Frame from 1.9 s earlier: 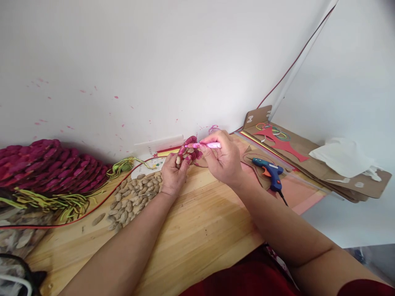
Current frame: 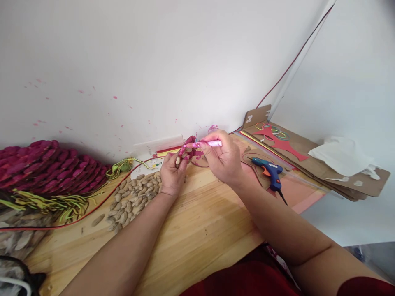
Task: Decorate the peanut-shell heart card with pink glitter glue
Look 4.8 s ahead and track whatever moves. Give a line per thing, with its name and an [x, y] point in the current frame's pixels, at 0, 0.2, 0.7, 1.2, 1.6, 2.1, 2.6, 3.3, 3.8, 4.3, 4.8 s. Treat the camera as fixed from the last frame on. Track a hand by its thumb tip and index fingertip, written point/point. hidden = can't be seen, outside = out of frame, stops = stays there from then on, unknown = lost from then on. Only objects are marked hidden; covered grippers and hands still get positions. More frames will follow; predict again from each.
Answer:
pink peanut-shell heart card: [189, 150] [188, 150] [188, 150] [189, 150] [189, 151] [191, 153] [191, 154] [191, 157] stops
pink glitter glue pen: [205, 144] [202, 147] [203, 146] [204, 146] [201, 148] [205, 144] [204, 144] [200, 148] [201, 148] [199, 149] [202, 147]
left hand: [186, 157]/[187, 159] [186, 157]/[186, 159] [186, 157]/[185, 161] [187, 157]/[186, 160] [188, 157]/[185, 161] [193, 157]/[190, 156] [195, 157]/[190, 159] stops
right hand: [202, 143]/[204, 144] [198, 146]/[200, 149] [200, 146]/[201, 147] [201, 145]/[202, 146] [199, 146]/[201, 146] [201, 143]/[203, 144] [201, 143]/[202, 144] [196, 147]/[197, 148] stops

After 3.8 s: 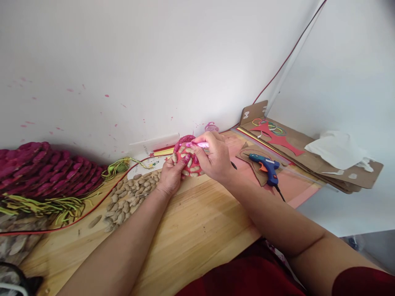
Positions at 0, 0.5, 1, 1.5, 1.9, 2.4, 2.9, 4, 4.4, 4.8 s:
pink glitter glue pen: [197, 146] [194, 146] [197, 144] [199, 143] [217, 129] [218, 121] [214, 121] [199, 144] [196, 148] [195, 149]
right hand: [191, 145]/[192, 147] [190, 146]/[192, 148] [192, 145]/[193, 146] [195, 142]/[196, 144] [213, 126]/[215, 128] [212, 121]/[215, 124] [209, 125]/[213, 127] [193, 143]/[196, 143] [191, 147]/[193, 148] [189, 148]/[192, 149]

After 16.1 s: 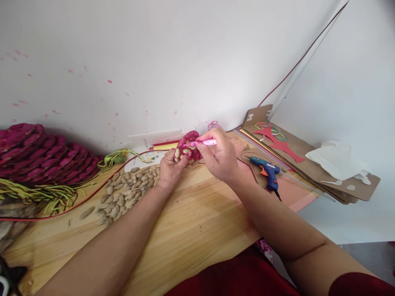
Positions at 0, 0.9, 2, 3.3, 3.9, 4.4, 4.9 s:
pink glitter glue pen: [203, 143] [205, 141] [207, 140] [208, 138] stops
right hand: [197, 142]/[199, 144] [199, 140]/[203, 142] [201, 140]/[204, 140] [203, 137]/[206, 138] stops

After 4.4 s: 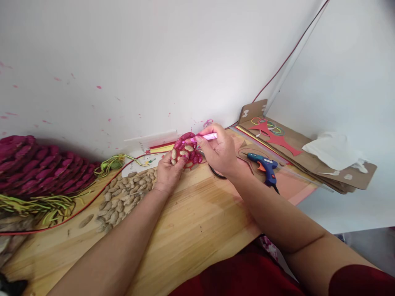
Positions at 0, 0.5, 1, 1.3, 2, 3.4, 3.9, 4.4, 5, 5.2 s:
pink peanut-shell heart card: [187, 150] [187, 150] [188, 151] [188, 152] [188, 152] [185, 159] stops
pink glitter glue pen: [204, 137] [204, 137] [203, 137] [205, 136] [204, 137] [197, 145] stops
left hand: [188, 154]/[186, 155] [189, 155]/[187, 154] [189, 155]/[187, 153] [189, 154]/[187, 152] [190, 154]/[184, 155] [185, 160]/[179, 156] stops
right hand: [197, 136]/[201, 138] [196, 136]/[201, 137] [197, 136]/[201, 137] [198, 135]/[202, 136] [198, 136]/[202, 137] [191, 144]/[193, 145] stops

